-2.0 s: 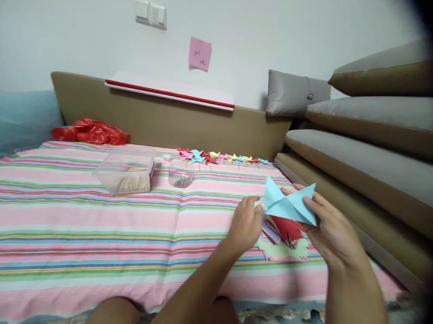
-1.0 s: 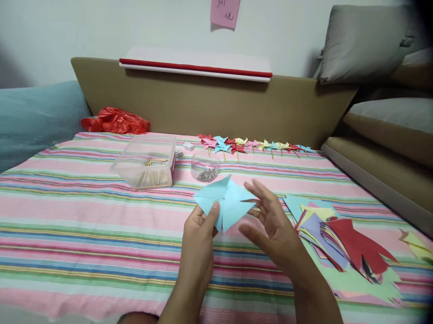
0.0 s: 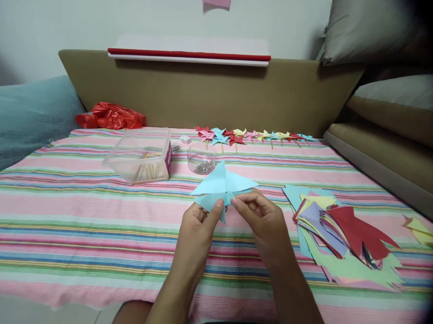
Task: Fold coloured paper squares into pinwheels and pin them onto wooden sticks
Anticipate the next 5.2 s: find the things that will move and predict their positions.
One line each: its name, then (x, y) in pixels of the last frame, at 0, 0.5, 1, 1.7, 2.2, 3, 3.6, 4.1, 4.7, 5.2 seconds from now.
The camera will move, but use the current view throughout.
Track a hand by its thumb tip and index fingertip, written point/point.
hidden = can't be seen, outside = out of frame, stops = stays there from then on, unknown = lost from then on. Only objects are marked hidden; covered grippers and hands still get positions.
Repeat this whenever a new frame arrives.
light blue pinwheel paper: (225, 189) (226, 189) (227, 189) (228, 197) (230, 215) (240, 196) (233, 195) (225, 194) (211, 190) (223, 191)
left hand: (227, 200)/(230, 193) (229, 201)/(230, 202) (231, 201)/(232, 205) (226, 201)/(218, 183) (229, 217)/(219, 185) (235, 203)/(234, 203) (230, 199)/(225, 211) (224, 197)/(217, 209) (212, 193)/(208, 199) (226, 197)/(216, 211)
right hand: (233, 200)/(236, 203) (233, 199)/(234, 202) (232, 199)/(234, 202) (275, 181)/(254, 189) (230, 215)/(225, 213) (240, 199)/(237, 191) (244, 195)/(236, 197) (248, 196)/(244, 186) (222, 216)/(219, 216) (229, 204)/(231, 207)

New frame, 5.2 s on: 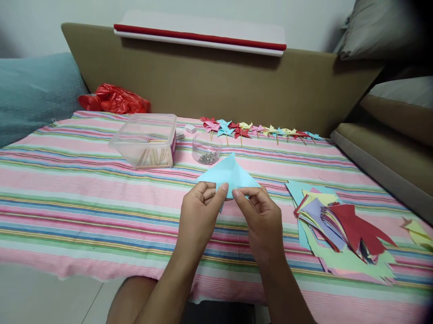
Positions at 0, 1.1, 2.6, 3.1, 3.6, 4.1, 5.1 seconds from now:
light blue pinwheel paper: (229, 178) (232, 180) (246, 182) (221, 180) (228, 181) (232, 181) (233, 181)
left hand: (233, 184)/(221, 197) (235, 186)/(223, 198) (246, 187)/(242, 196) (219, 176)/(217, 189) (228, 183)/(222, 199) (232, 184)/(227, 202) (231, 183)/(219, 204)
right hand: (235, 191)/(237, 194) (236, 192)/(239, 198) (246, 188)/(244, 187) (236, 200)/(237, 190) (240, 194)/(236, 197) (238, 193)/(239, 198) (238, 193)/(267, 178)

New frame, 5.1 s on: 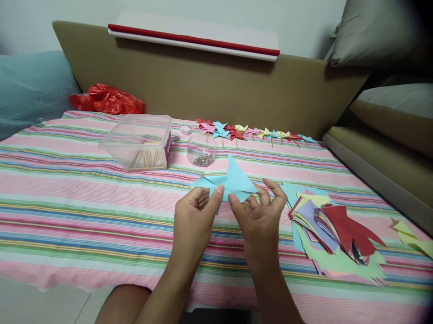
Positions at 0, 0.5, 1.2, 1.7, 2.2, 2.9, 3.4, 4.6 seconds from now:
light blue pinwheel paper: (227, 184) (234, 195) (245, 186) (236, 188) (214, 185) (219, 183) (228, 186) (228, 187)
left hand: (225, 186)/(213, 207) (230, 196)/(214, 214) (247, 198)/(240, 194) (235, 190)/(235, 196) (215, 182)/(214, 190) (223, 185)/(221, 195) (234, 190)/(229, 199) (234, 192)/(230, 202)
right hand: (232, 196)/(261, 181) (232, 199)/(230, 196) (246, 189)/(246, 193) (236, 191)/(232, 188) (233, 208)/(239, 192) (236, 200)/(233, 202) (236, 195)/(239, 199) (234, 196)/(238, 200)

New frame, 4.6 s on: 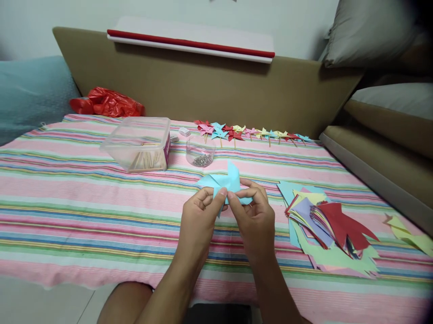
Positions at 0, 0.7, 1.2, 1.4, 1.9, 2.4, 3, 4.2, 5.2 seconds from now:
light blue pinwheel paper: (225, 186) (136, 182) (89, 192) (86, 200) (78, 204) (81, 198) (156, 172) (217, 210) (229, 214)
small metal pin: hidden hidden hidden hidden hidden (209, 146) (240, 205) (222, 227) (227, 221)
left hand: (230, 190)/(227, 200) (137, 180)/(143, 189) (87, 193)/(102, 204) (80, 199)/(94, 216) (73, 204)/(89, 220) (79, 197)/(90, 213) (155, 176)/(155, 185) (218, 215)/(211, 224) (228, 221)/(219, 231)
right hand: (230, 194)/(235, 199) (211, 202)/(212, 203) (196, 150)/(198, 146) (190, 153)/(192, 150) (192, 158)/(195, 155) (207, 146)/(211, 144) (251, 208)/(247, 205) (225, 229)/(224, 230) (232, 225)/(229, 227)

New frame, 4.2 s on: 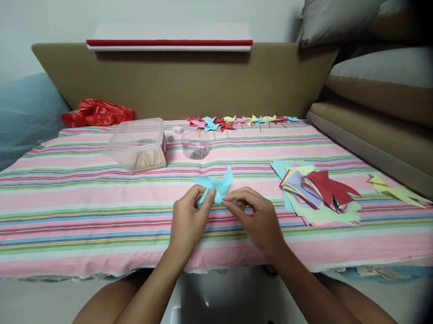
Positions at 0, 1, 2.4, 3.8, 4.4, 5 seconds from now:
light blue pinwheel paper: (216, 188) (226, 189) (234, 173) (247, 164) (241, 162) (229, 190)
wooden stick: hidden hidden hidden hidden (208, 162) (214, 178)
left hand: (217, 192)/(213, 201) (225, 194)/(220, 205) (200, 173)/(193, 167) unknown
right hand: (224, 202)/(224, 203) (230, 198)/(228, 200) (231, 175)/(233, 171) (248, 162)/(250, 158) (245, 163)/(243, 162) (231, 188)/(232, 184)

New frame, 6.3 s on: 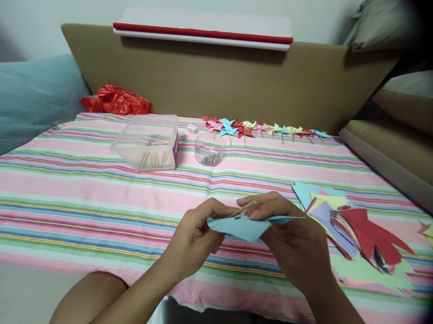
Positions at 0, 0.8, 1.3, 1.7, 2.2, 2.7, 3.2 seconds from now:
light blue pinwheel paper: (249, 226) (245, 239) (244, 242) (243, 242) (243, 243) (241, 238) (241, 238)
wooden stick: (240, 211) (239, 217) stops
left hand: (229, 228)/(236, 224) (228, 230)/(234, 225) (218, 231)/(232, 224) (222, 235)/(230, 225) (222, 234)/(232, 227) (219, 232)/(236, 223) (216, 230)/(236, 222)
right hand: (253, 222)/(251, 221) (253, 225)/(250, 230) (253, 228)/(248, 232) (248, 229)/(247, 233) (248, 231)/(248, 233) stops

